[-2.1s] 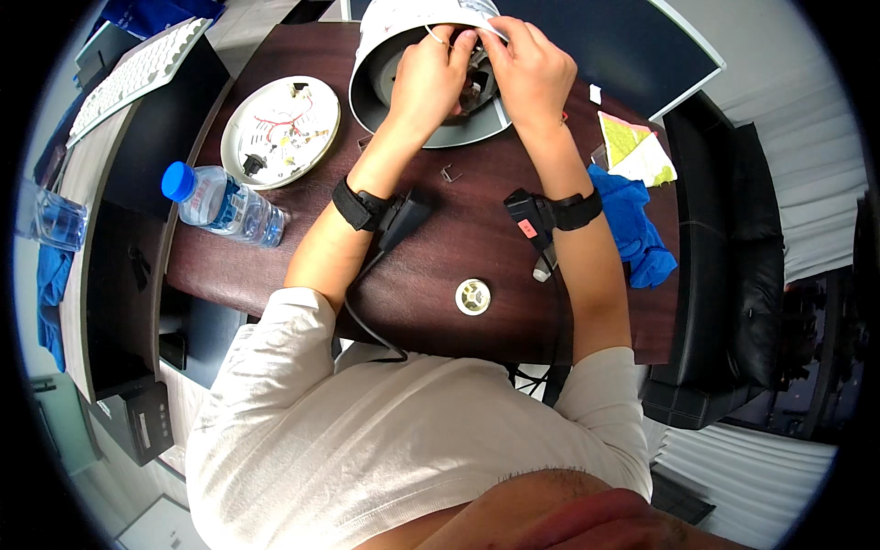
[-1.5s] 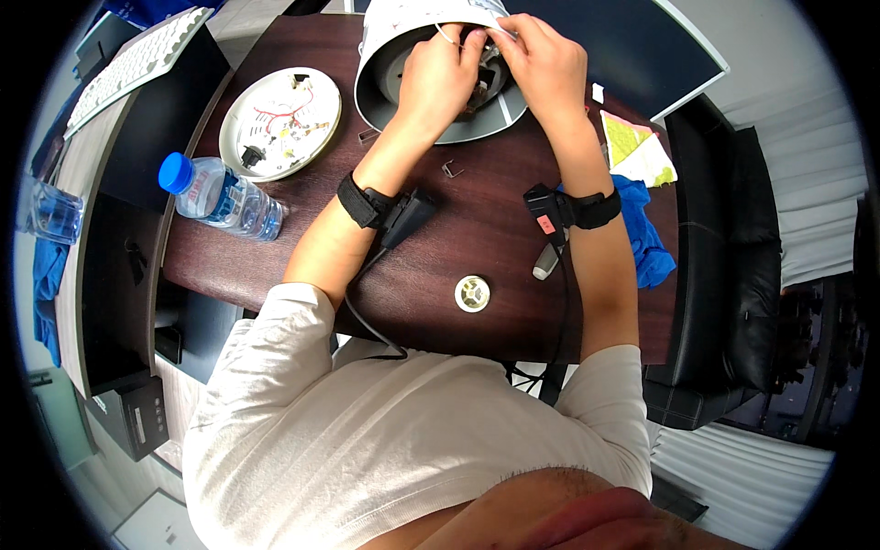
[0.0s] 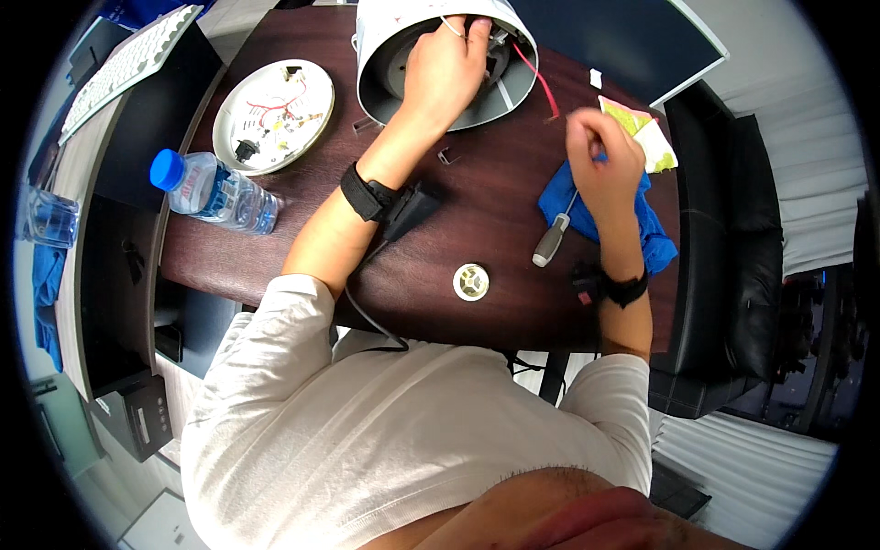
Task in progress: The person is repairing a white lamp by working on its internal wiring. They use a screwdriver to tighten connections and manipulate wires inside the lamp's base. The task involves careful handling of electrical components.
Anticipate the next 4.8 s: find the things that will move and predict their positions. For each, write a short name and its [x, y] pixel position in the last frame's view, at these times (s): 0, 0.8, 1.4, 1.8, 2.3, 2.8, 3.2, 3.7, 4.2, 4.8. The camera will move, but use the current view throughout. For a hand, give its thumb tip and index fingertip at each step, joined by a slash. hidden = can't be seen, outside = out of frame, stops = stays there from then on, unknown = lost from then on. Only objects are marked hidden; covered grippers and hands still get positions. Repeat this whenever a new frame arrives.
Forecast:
screwdriver with gray and white handle: [560, 224] [578, 235] [578, 134] [577, 132] [574, 132] [565, 135] [568, 130] [571, 128] [574, 134] [617, 166]
right hand: [564, 124]/[571, 124] [561, 250]/[570, 255] [540, 151]/[548, 155] [537, 149]/[541, 152] [532, 148]/[536, 152] [527, 150]/[527, 159] [527, 143]/[525, 152] [531, 141]/[530, 143] [532, 148]/[534, 150] [581, 174]/[579, 179]

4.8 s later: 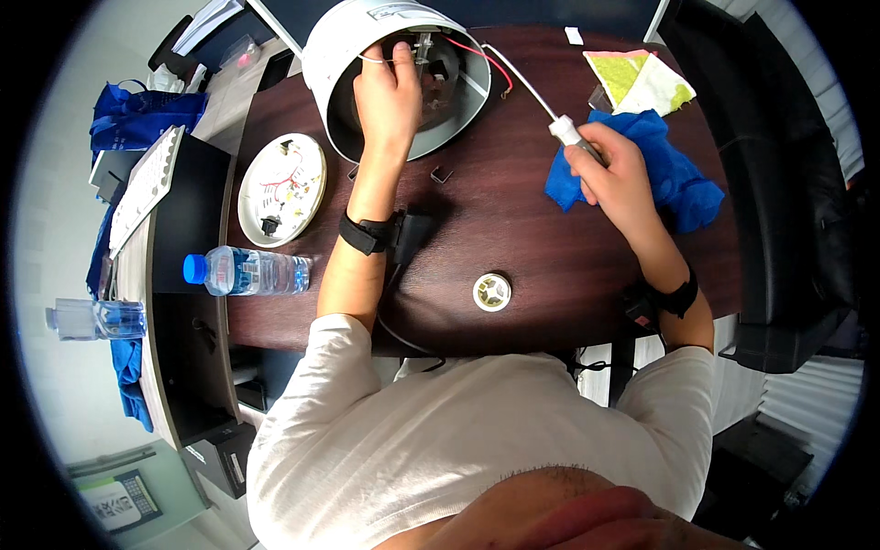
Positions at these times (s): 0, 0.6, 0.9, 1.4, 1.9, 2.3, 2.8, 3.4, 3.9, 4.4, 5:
white cylindrical appliance housing with wiring: [399, 80] [405, 61] [408, 51] [446, 52] [430, 36] [431, 41] [442, 62] [467, 105] [495, 107] [502, 107] [501, 112]
screwdriver with gray and white handle: [565, 131] [577, 104] [583, 89] [620, 111] [612, 79] [602, 68] [628, 62] [637, 55] [628, 56] [632, 81] [610, 57]
left hand: [404, 46]/[400, 42] [413, 30]/outside [448, 21]/outside [501, 29]/outside [477, 18]/outside [482, 25]/[473, 7] [513, 40]/[509, 12] [507, 61]/[493, 48] [555, 87]/[531, 70] [578, 105]/[559, 85] [576, 107]/[558, 88]
right hand: [564, 148]/[567, 154] [579, 122]/[578, 128] [584, 110]/[581, 114] [621, 129]/[617, 137] [615, 94]/[613, 108] [605, 80]/[603, 93] [629, 76]/[616, 78] [635, 65]/[626, 76] [631, 70]/[624, 90] [637, 94]/[621, 99] [593, 66]/[587, 73]

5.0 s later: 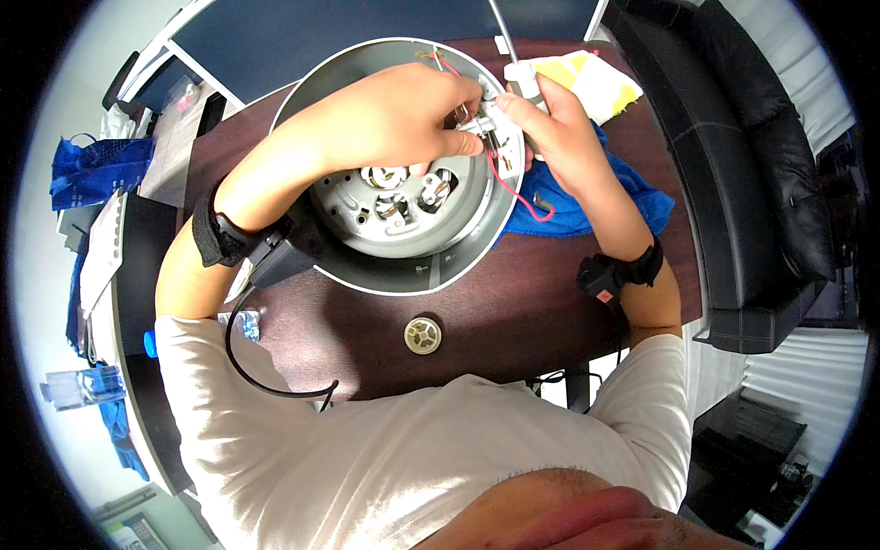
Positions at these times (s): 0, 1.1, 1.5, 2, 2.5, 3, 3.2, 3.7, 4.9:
white cylindrical appliance housing with wiring: [399, 166] [380, 178] [384, 177] [386, 176] [388, 184] [404, 154] [407, 146] stops
screwdriver with gray and white handle: [521, 80] [500, 95] [512, 97] [514, 89] [516, 89] [528, 78] stops
left hand: [479, 149]/[460, 128] [444, 164]/[431, 134] [447, 167]/[431, 137] [451, 158]/[434, 133] [467, 156]/[455, 104] [479, 122]/[484, 71] [485, 121]/[487, 75] [487, 123]/[477, 74] [472, 128]/[482, 87]
right hand: [499, 95]/[497, 102] [476, 124]/[486, 139] [481, 119]/[489, 126] [486, 113]/[484, 105] [488, 112]/[483, 94] [509, 85]/[496, 90] [513, 78]/[500, 89] [511, 83]/[496, 93] [512, 86]/[505, 97]

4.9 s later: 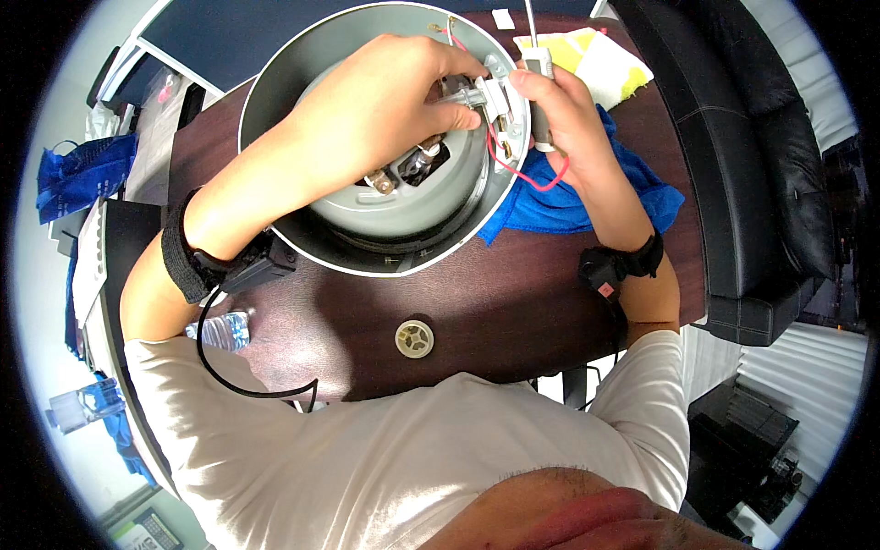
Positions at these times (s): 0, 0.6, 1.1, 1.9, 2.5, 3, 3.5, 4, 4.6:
white cylindrical appliance housing with wiring: [385, 140] [379, 148] [378, 153] [378, 155] [375, 158] stops
screwdriver with gray and white handle: [538, 62] [531, 65] [525, 70] [526, 71] [524, 74] [524, 74] [529, 72] [524, 73] [520, 75]
left hand: [464, 122]/[476, 72] [463, 128]/[471, 79] [459, 130]/[439, 92] [437, 118]/[452, 84] [480, 95]/[474, 91] [481, 101]/[477, 97] [483, 95]/[480, 100] stops
right hand: [512, 72]/[504, 84] [505, 77]/[499, 89] [502, 78]/[493, 94] [502, 85]/[497, 95] [496, 93]/[492, 89] [493, 96]/[491, 91] [496, 95]/[496, 87] [504, 82]/[496, 98] [500, 84]/[483, 91]

